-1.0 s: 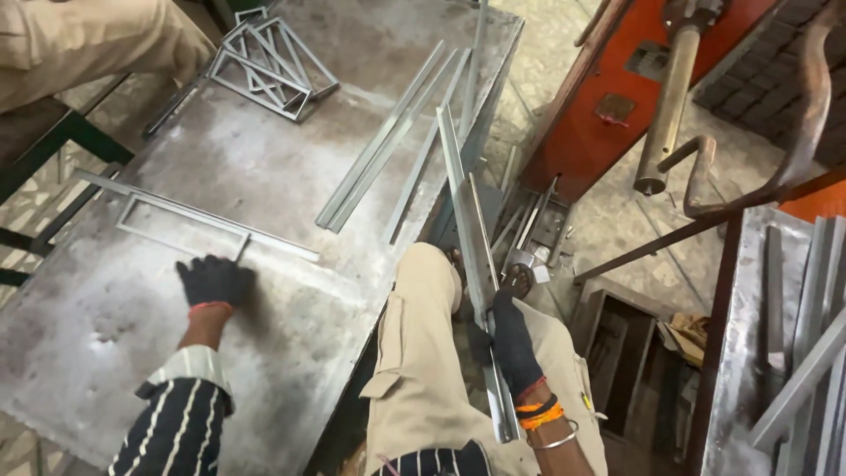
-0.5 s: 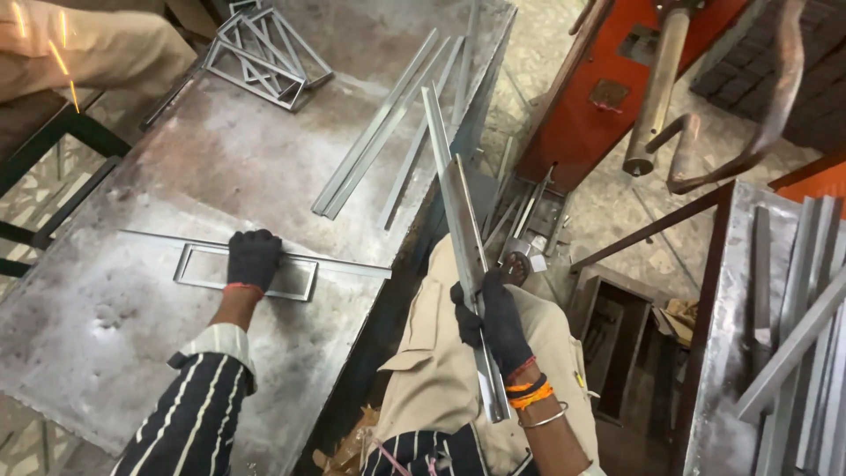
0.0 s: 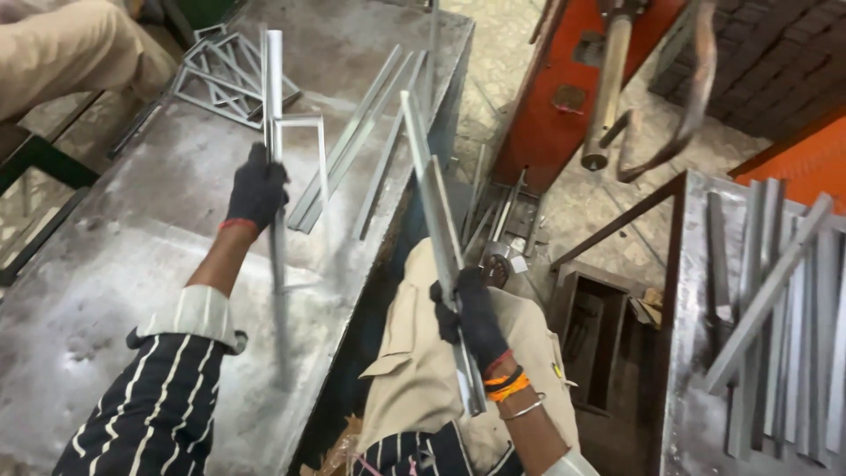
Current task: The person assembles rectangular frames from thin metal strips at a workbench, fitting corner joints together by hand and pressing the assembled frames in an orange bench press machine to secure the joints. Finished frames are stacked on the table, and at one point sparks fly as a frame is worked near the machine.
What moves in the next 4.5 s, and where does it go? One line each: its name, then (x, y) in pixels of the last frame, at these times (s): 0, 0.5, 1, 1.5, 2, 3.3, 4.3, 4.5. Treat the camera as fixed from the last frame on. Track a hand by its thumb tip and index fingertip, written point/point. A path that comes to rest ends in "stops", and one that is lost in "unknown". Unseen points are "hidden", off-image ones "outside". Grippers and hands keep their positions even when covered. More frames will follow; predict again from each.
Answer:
rectangular metal frame with side rail: (291, 205) (416, 210) (510, 220) (620, 222) (630, 206) (659, 132) (666, 107) (650, 132)
long metal angle strip: (443, 251) (459, 249) (537, 256) (633, 275) (641, 257) (667, 184) (670, 167) (659, 182)
flat metal plate tool with thin rod: (451, 231) (466, 222) (552, 245) hidden hidden hidden hidden hidden
left hand: (282, 168)/(279, 162) (406, 158)/(403, 162) (498, 209)/(486, 168) (598, 225)/(592, 162) (603, 217)/(599, 153) (625, 156)/(623, 155) (633, 129)/(627, 125) (617, 151)/(610, 148)
right hand: (473, 267)/(437, 298) (472, 286)/(436, 300) (546, 307)/(520, 325) (643, 325)/(583, 326) (632, 316)/(591, 334) (673, 216)/(636, 223) (684, 181)/(649, 197) (667, 211)/(632, 223)

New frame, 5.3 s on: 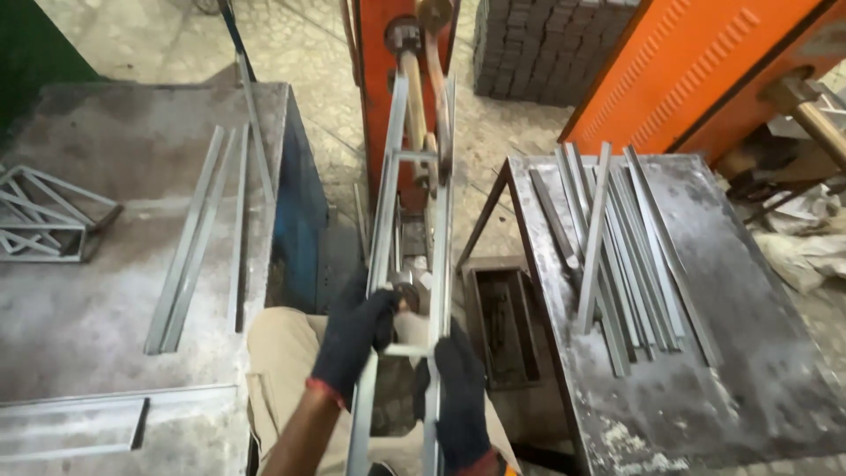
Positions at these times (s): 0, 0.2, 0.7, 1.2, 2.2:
rectangular metal frame with side rail: (404, 251) (409, 242) (405, 254) (386, 220) (48, 404)
long metal angle strip: (442, 271) (447, 263) (442, 274) (414, 254) (105, 388)
left hand: (393, 285)/(398, 274) (391, 284)/(397, 265) (386, 292)/(393, 267) (363, 248)/(366, 250) (60, 421)/(49, 422)
right hand: (441, 337)/(437, 320) (444, 340)/(430, 339) (433, 368)/(440, 343) (405, 305)/(399, 289) (309, 359)/(300, 362)

